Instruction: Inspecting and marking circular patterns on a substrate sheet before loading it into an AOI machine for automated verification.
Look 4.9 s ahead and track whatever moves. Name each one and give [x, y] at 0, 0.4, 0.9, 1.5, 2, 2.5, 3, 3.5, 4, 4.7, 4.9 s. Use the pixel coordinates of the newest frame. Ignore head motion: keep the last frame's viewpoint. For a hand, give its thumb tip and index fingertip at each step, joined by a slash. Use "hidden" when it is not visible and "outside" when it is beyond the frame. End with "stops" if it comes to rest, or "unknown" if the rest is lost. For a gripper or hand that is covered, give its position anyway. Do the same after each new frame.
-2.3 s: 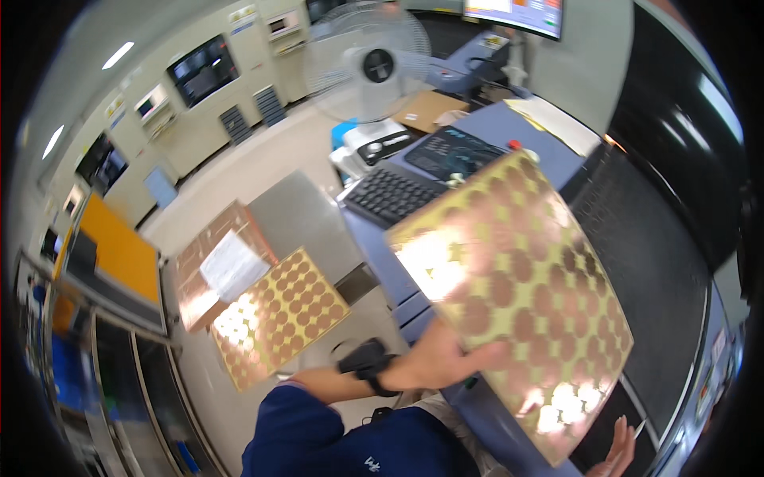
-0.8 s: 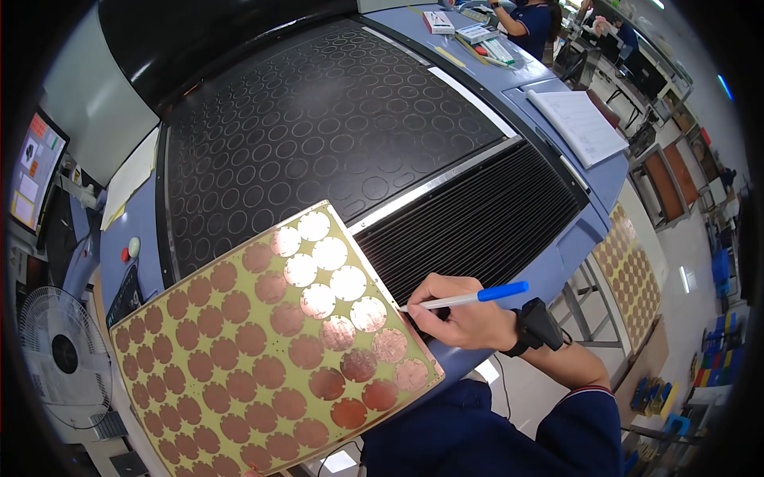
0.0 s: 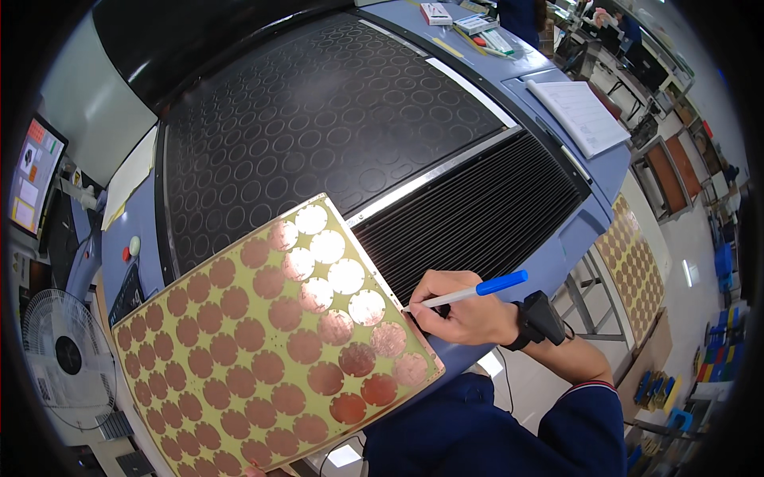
yellow-green sheet with copper circles: [265, 341] [267, 346] [257, 346] hidden outside outside stops
yellow-green sheet with copper circles: [630, 265] [630, 265] [630, 265] [630, 265] [630, 265] [630, 265] [644, 272] [690, 250] hidden [271, 151] [272, 170]
white pen with blue cap: [468, 292] [471, 300] [479, 293] [515, 266] [565, 296] [586, 310] [597, 318] [669, 308] [694, 358] [455, 211] [357, 218]
left hand: [250, 445]/[248, 425] [250, 450]/[246, 430] [253, 458]/[237, 436] outside outside outside [208, 439]/[206, 431] [183, 441]/[186, 433] [190, 428]/[202, 424] [196, 427]/[206, 423] [197, 424]/[206, 421]
right hand: [416, 312]/[419, 306] [418, 318]/[422, 313] [428, 308]/[432, 305] [475, 261]/[476, 255] [583, 246]/[581, 235] [625, 273]/[636, 270] [596, 316]/[613, 304] [676, 309]/[679, 302] [707, 281]/[711, 271] [430, 148]/[406, 131] [333, 204]/[317, 193]

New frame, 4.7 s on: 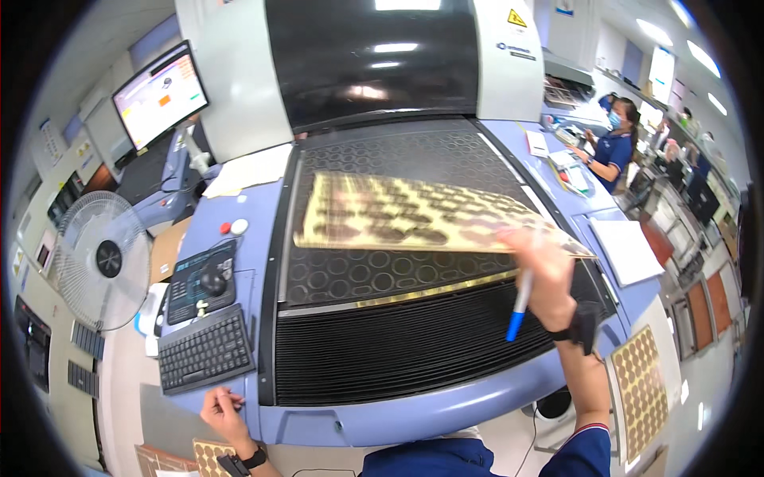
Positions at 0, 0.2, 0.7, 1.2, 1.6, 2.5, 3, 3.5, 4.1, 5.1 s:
yellow-green sheet with copper circles: [430, 217] [410, 229] [383, 239] [387, 241] [393, 192] stops
white pen with blue cap: [524, 290] [453, 285] [424, 312] [418, 314] [380, 299] [364, 298] [372, 297] stops
left hand: [217, 387]/[228, 390] [221, 385]/[231, 388] [211, 379]/[207, 374] [230, 361]/[224, 352] [383, 326]/[378, 324] [371, 325]/[366, 333] [377, 330]/[370, 333] stops
right hand: [520, 250]/[512, 236] [439, 270]/[432, 258] [402, 314]/[402, 284] [400, 314]/[400, 285] [379, 290]/[364, 248] outside/[395, 470] outside/[395, 473] outside/[398, 467] outside/[394, 475] outside

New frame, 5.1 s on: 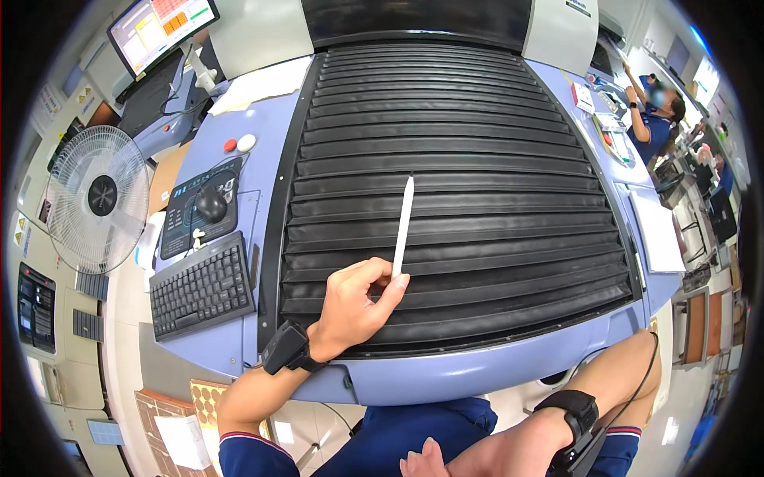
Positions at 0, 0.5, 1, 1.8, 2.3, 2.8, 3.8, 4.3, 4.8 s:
yellow-green sheet with copper circles: [440, 108] [440, 108] [440, 108] [440, 108] [440, 108] [440, 108] [440, 108] [401, 171] [458, 112]
white pen with blue cap: [401, 237] [396, 237] [398, 237] [398, 238] [401, 234] [397, 230] [475, 260] [499, 208] hidden
left hand: [405, 279]/[394, 281] [398, 275]/[392, 279] [400, 274]/[394, 280] [400, 275]/[394, 280] [404, 272]/[395, 276] [400, 270]/[390, 273] [432, 287]/[411, 275] [324, 185]/[298, 178] [413, 235]/[375, 174]
right hand: outside/[413, 472] outside/[423, 471] outside/[429, 469] outside/[427, 473] [443, 415]/[451, 393] [434, 340]/[439, 333] [468, 244]/[461, 223] [486, 200]/[484, 183] [557, 101]/[555, 92]

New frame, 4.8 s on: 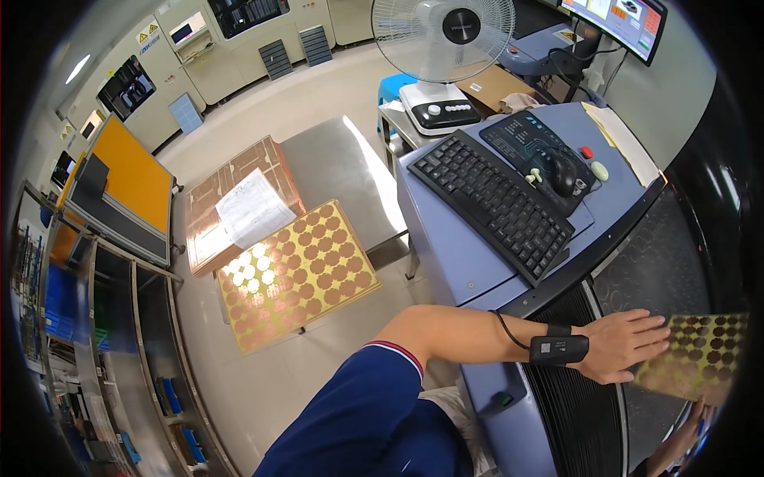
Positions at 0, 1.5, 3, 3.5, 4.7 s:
yellow-green sheet with copper circles: [690, 355] [680, 381] hidden hidden hidden
white pen with blue cap: hidden [601, 412] [623, 357] [616, 345] [608, 361]
left hand: [626, 381]/[664, 340] [554, 258]/[554, 217] [599, 374]/[591, 367] [589, 362]/[582, 359] [581, 371]/[571, 365]
right hand: [700, 408]/[704, 402] [597, 399]/[624, 383] [592, 399]/[608, 386] [587, 392]/[613, 373] [579, 385]/[607, 368]

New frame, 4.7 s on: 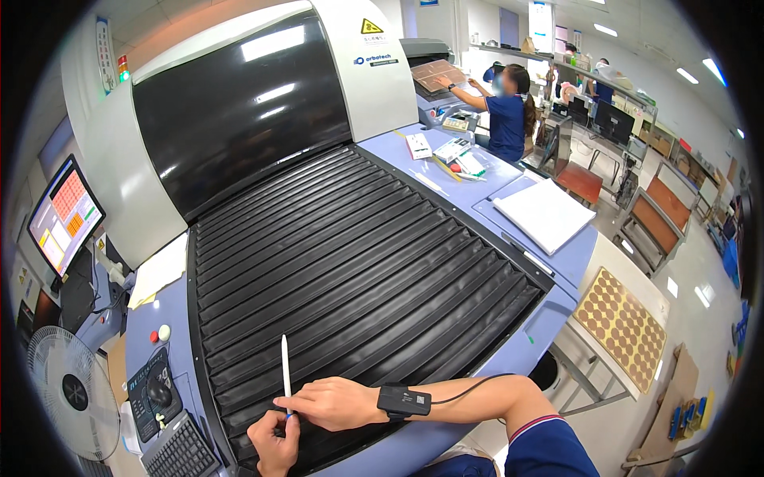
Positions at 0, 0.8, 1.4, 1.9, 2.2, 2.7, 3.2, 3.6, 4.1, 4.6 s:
yellow-green sheet with copper circles: hidden hidden hidden hidden hidden hidden hidden hidden [190, 292] [263, 331]
white pen with blue cap: [286, 379] [286, 378] [287, 378] [286, 378] [288, 379] [258, 373] [282, 369] [315, 375] [371, 288] [392, 275]
left hand: [291, 416]/[286, 425] [291, 416]/[287, 423] [292, 416]/[288, 423] [295, 416]/[289, 420] [293, 416]/[289, 421] [271, 410]/[271, 415] [295, 406]/[290, 409] [320, 412]/[309, 415] [238, 373]/[233, 374] [247, 375]/[216, 367]
right hand: [306, 415]/[279, 397] [307, 414]/[279, 397] [308, 413]/[280, 397] [308, 409]/[279, 395] [306, 411]/[280, 396] [309, 412]/[280, 402] [320, 400]/[279, 383] [318, 388]/[297, 369] [348, 287]/[349, 274] [372, 268]/[368, 255]

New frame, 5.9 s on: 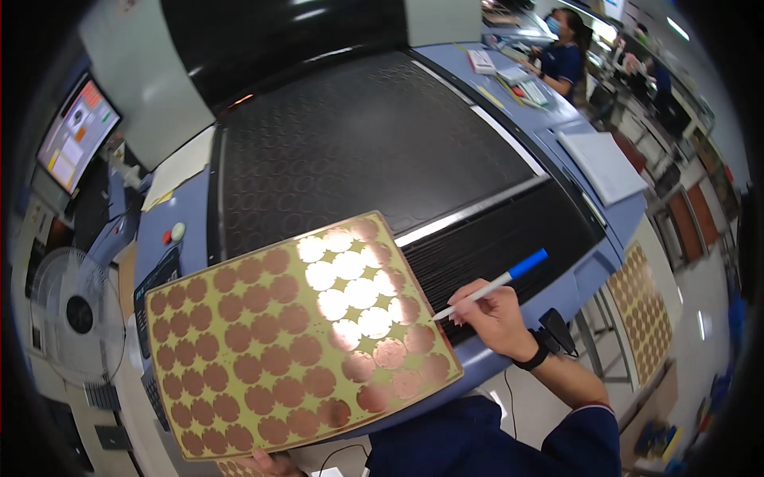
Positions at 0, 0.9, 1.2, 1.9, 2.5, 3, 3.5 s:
white pen with blue cap: [492, 285] [488, 304] [491, 304] [496, 305] [526, 305] [517, 302] hidden
right hand: [455, 305]/[451, 304] [445, 315]/[447, 311] [447, 319]/[449, 313] [452, 330]/[454, 326] [499, 303]/[499, 299] [507, 302]/[512, 291] [644, 298]/[652, 301]

